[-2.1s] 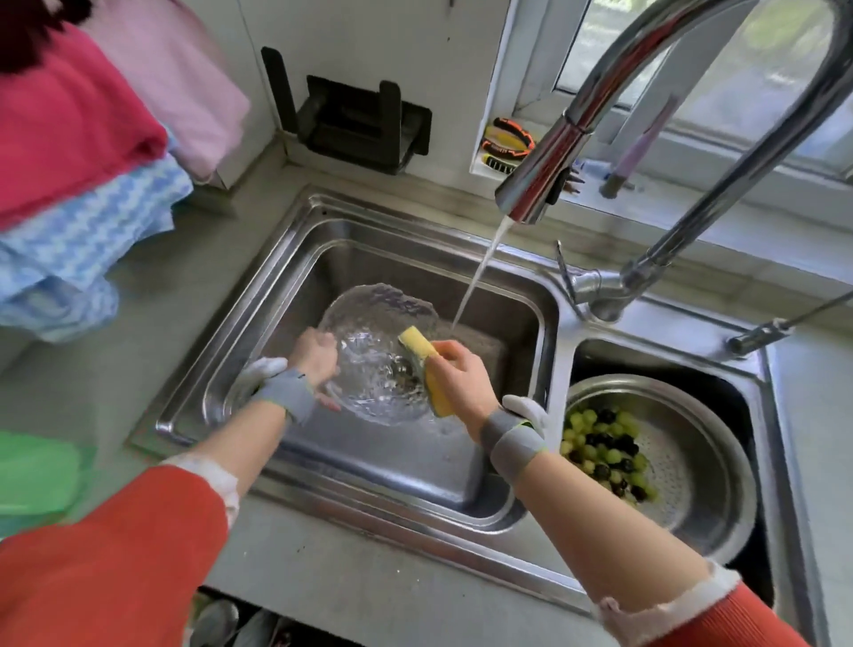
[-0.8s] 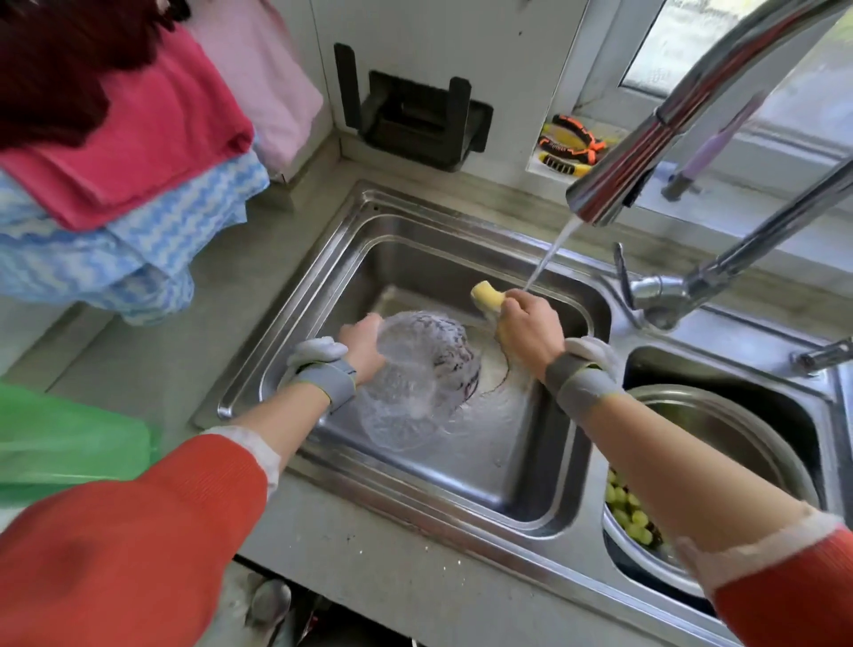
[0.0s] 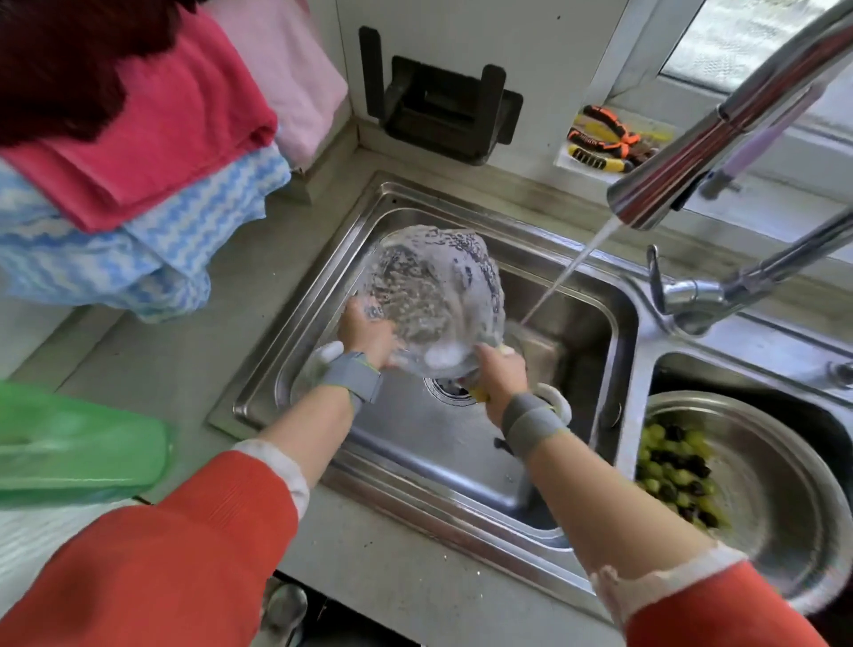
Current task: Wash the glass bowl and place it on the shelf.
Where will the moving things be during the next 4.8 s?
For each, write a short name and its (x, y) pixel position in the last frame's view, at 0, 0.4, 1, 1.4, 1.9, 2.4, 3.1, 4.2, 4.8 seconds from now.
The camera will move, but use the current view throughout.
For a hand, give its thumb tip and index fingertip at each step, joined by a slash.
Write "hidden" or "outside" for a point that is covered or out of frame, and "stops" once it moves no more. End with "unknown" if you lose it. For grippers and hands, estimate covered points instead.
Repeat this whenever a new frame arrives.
clear textured glass bowl: (432, 302) (448, 316) (464, 320) (475, 330) (483, 376) (520, 352) (516, 374) stops
yellow and green sponge: (490, 374) (512, 341) (528, 352) (519, 343) (497, 308) (580, 350) (505, 307) (555, 295) (539, 295)
left hand: (382, 325)/(380, 301) (406, 327)/(414, 370) (407, 278)/(424, 302) (462, 262)/(457, 301) (457, 309)/(473, 325) (515, 393)/(520, 393) (503, 266)/(525, 287) (530, 294)/(531, 284) (499, 277)/(506, 287)
right hand: (474, 355)/(472, 354) (493, 350)/(490, 343) (501, 349)/(521, 335) (502, 293)/(483, 310) (494, 310)/(489, 304) (581, 358)/(573, 352) (512, 284)/(502, 284) (591, 265)/(567, 268) (534, 269)/(534, 273)

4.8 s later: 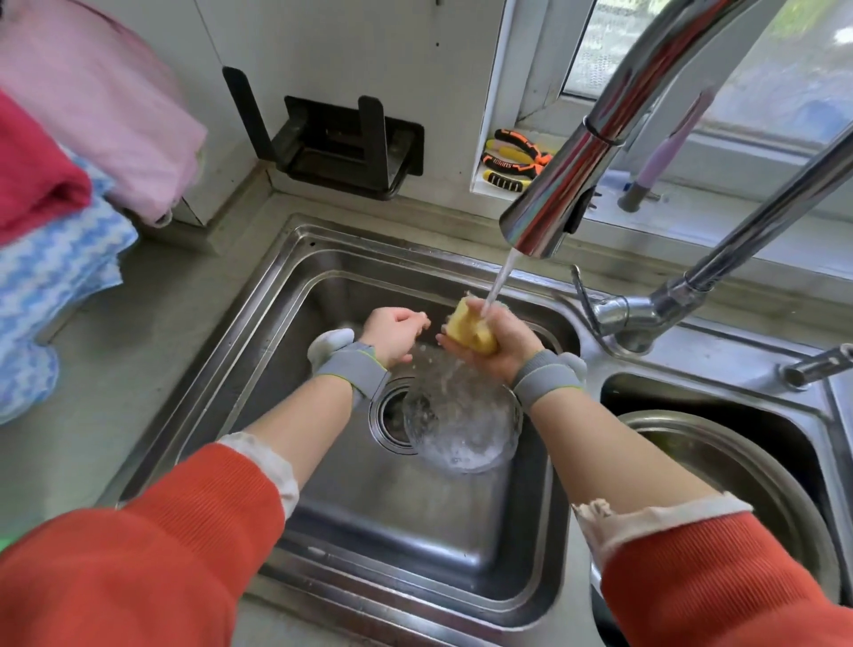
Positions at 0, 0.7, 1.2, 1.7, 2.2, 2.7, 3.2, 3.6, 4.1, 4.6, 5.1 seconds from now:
yellow and green sponge: (471, 328) (474, 303) (493, 289) (431, 312) (386, 351) outside outside outside outside hidden hidden
left hand: (424, 314)/(433, 324) (394, 340)/(396, 357) (384, 331)/(390, 352) (370, 345)/(367, 362) (362, 340)/(361, 368) outside outside outside (361, 301)/(360, 290) (414, 428)/(401, 425) (417, 399)/(417, 418)
right hand: (459, 302)/(460, 306) (457, 313)/(462, 308) (495, 274)/(490, 286) (401, 313)/(412, 329) (361, 394)/(385, 333) (46, 120)/(62, 86) outside outside (425, 357)/(416, 367) (439, 472)/(441, 468) (444, 442)/(438, 455)

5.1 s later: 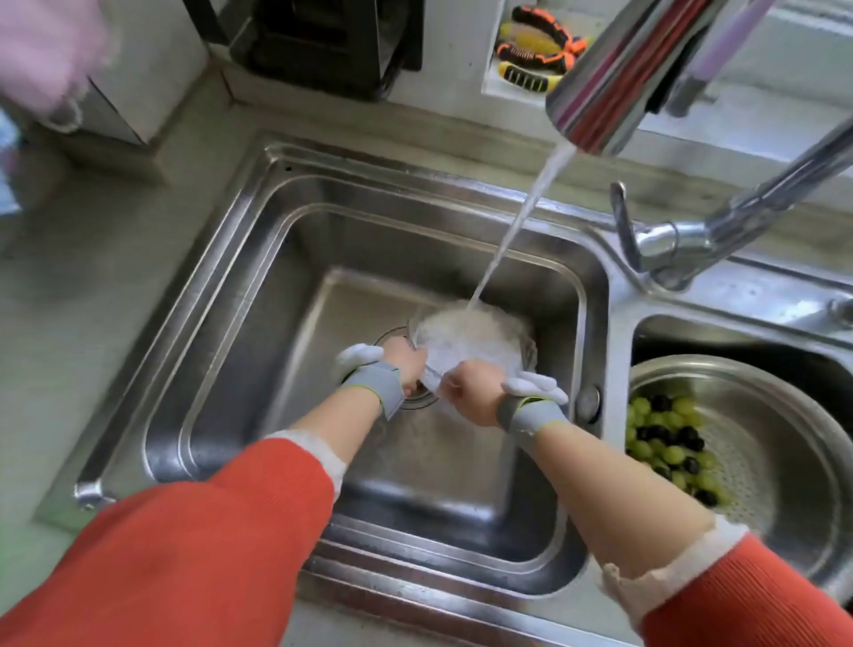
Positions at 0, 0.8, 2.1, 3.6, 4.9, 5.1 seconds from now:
clear textured glass bowl: (471, 350) (468, 324) (448, 264) (434, 327) (451, 306) (476, 304)
left hand: (422, 346)/(423, 368) (458, 239)/(456, 253) (405, 237)/(435, 250) (414, 239)/(428, 266) (401, 349)/(419, 318) (430, 361)/(460, 336)
right hand: (454, 393)/(448, 407) (489, 248)/(499, 292) (463, 273)/(469, 246) (444, 250)/(439, 239) (471, 344)/(488, 370) (433, 324)/(428, 300)

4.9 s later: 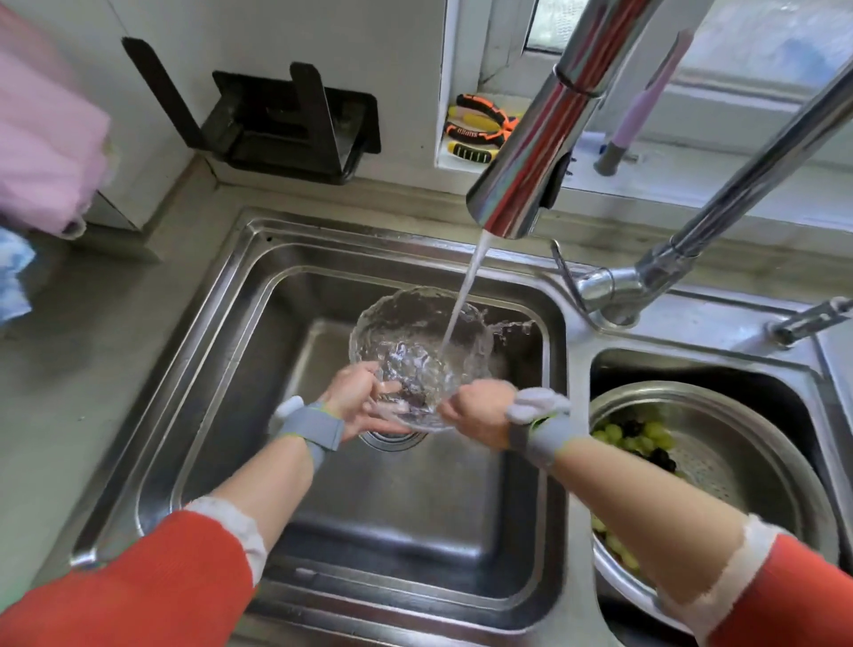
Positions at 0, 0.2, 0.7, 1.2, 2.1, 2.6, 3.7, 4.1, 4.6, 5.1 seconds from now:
clear textured glass bowl: (421, 358) (443, 355) (420, 355) (416, 344) (421, 377) (420, 367) (451, 355) (421, 348) (425, 363) (425, 379)
left hand: (378, 400)/(394, 370) (405, 410)/(431, 384) (393, 389)/(390, 361) (378, 379)/(367, 347) (377, 381)/(375, 341) (375, 375)/(380, 345) (413, 330)/(425, 372) (392, 360)/(394, 369) (384, 402)/(398, 376) (383, 395)/(389, 371)
right hand: (441, 391)/(459, 414) (406, 375)/(402, 351) (408, 416)/(396, 406) (392, 404)/(391, 407) (426, 382)/(425, 366) (386, 383)/(387, 411) (487, 300)/(464, 313) (379, 375)/(388, 398) (412, 422)/(411, 425) (462, 420)/(452, 416)

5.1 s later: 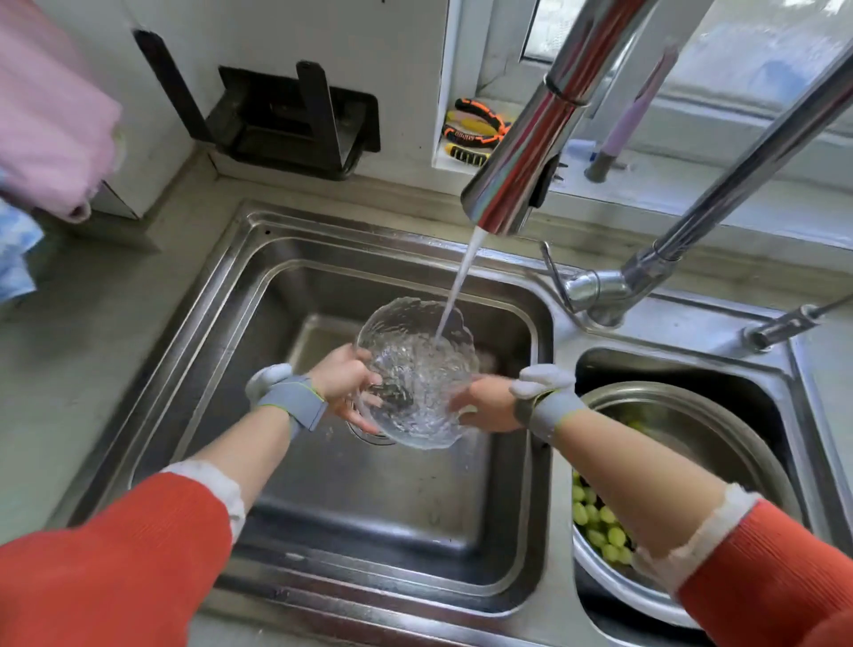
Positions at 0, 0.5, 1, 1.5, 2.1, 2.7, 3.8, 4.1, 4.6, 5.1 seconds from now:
clear textured glass bowl: (417, 372) (409, 367) (439, 354) (470, 374) (424, 366) (417, 400) (608, 452) (627, 439) (638, 482) (804, 482)
steel colander of grapes: (680, 480) (680, 480) (680, 480) (680, 480) (680, 480) (680, 480) (680, 525) (681, 514) (711, 523) outside
chrome faucet lever: (554, 275) (554, 275) (554, 275) (552, 259) (572, 257) stops
left hand: (375, 386)/(382, 364) (362, 365)/(383, 311) (388, 350)/(426, 293) (420, 345)/(463, 306) (358, 377)/(404, 296) (297, 430)/(395, 330) (535, 471)/(510, 410) (580, 479)/(529, 434) (612, 532)/(545, 474) (727, 534)/(683, 439)
right hand: (452, 413)/(442, 410) (441, 319)/(434, 306) (482, 363)/(481, 339) (554, 323)/(555, 294) (460, 384)/(479, 356) (500, 418)/(502, 394) (798, 587)/(799, 597) (795, 593)/(795, 594) (753, 572)/(764, 561) outside

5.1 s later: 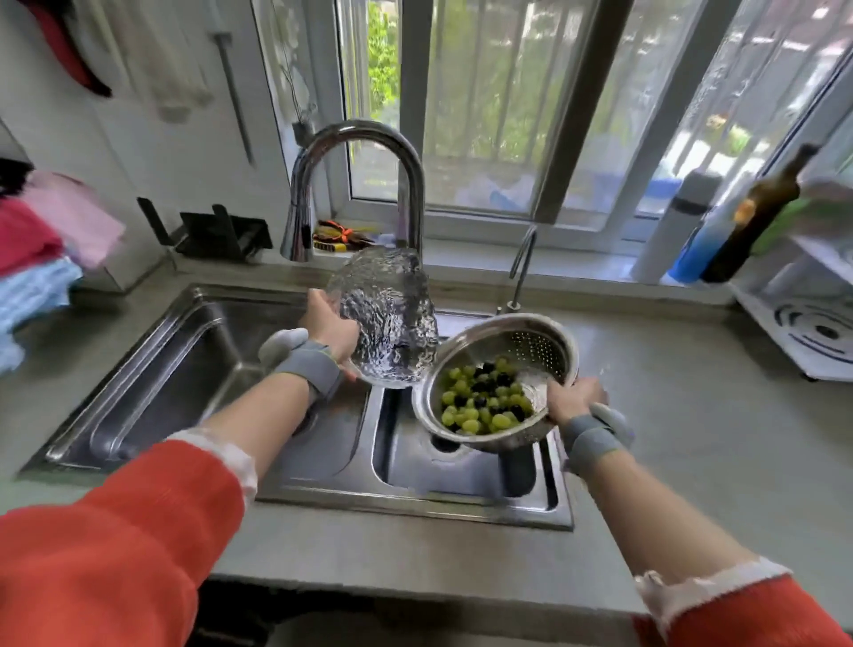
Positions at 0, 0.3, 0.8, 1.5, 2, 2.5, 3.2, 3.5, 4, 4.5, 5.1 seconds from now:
clear textured glass bowl: (382, 316) (436, 305) (648, 327) (747, 325) (736, 332) (808, 313) outside outside outside outside outside
steel colander of grapes: (494, 380) (603, 400) outside outside outside outside stops
left hand: (343, 329)/(336, 305) (406, 307)/(384, 277) (619, 321)/(592, 304) (722, 321)/(684, 316) (716, 334)/(682, 332) (758, 306)/(740, 314) outside/(838, 321) outside outside outside/(843, 233) outside
right hand: (549, 382)/(561, 396) (678, 434)/(684, 448) outside outside outside (815, 350)/(832, 359) outside outside outside outside outside

